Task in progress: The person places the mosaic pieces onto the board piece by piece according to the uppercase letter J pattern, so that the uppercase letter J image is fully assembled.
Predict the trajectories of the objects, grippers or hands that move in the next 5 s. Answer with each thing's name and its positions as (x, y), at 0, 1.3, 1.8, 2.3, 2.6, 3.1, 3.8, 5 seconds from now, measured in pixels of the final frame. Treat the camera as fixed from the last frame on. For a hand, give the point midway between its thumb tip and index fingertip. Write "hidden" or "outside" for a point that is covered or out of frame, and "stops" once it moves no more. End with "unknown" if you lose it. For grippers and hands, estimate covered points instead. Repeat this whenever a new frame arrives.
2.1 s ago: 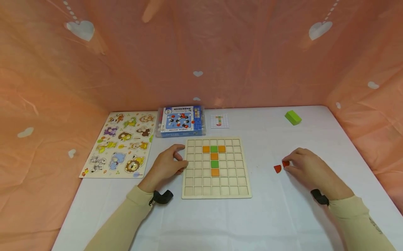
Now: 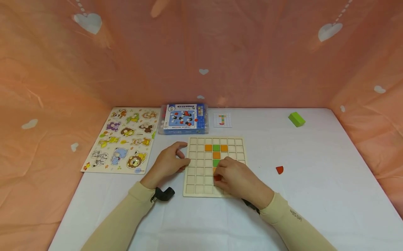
red quarter-circle mosaic piece: (280, 169) (280, 169) (280, 169) (280, 170) (281, 170) (279, 166) (272, 166) (208, 178)
right hand: (213, 181) (217, 177) (225, 173) (270, 168) (280, 172) (274, 168) (269, 169) (208, 180)

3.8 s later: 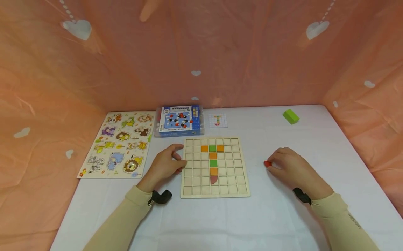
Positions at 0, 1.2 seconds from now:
red quarter-circle mosaic piece: (268, 164) (205, 179)
right hand: (265, 167) (204, 180)

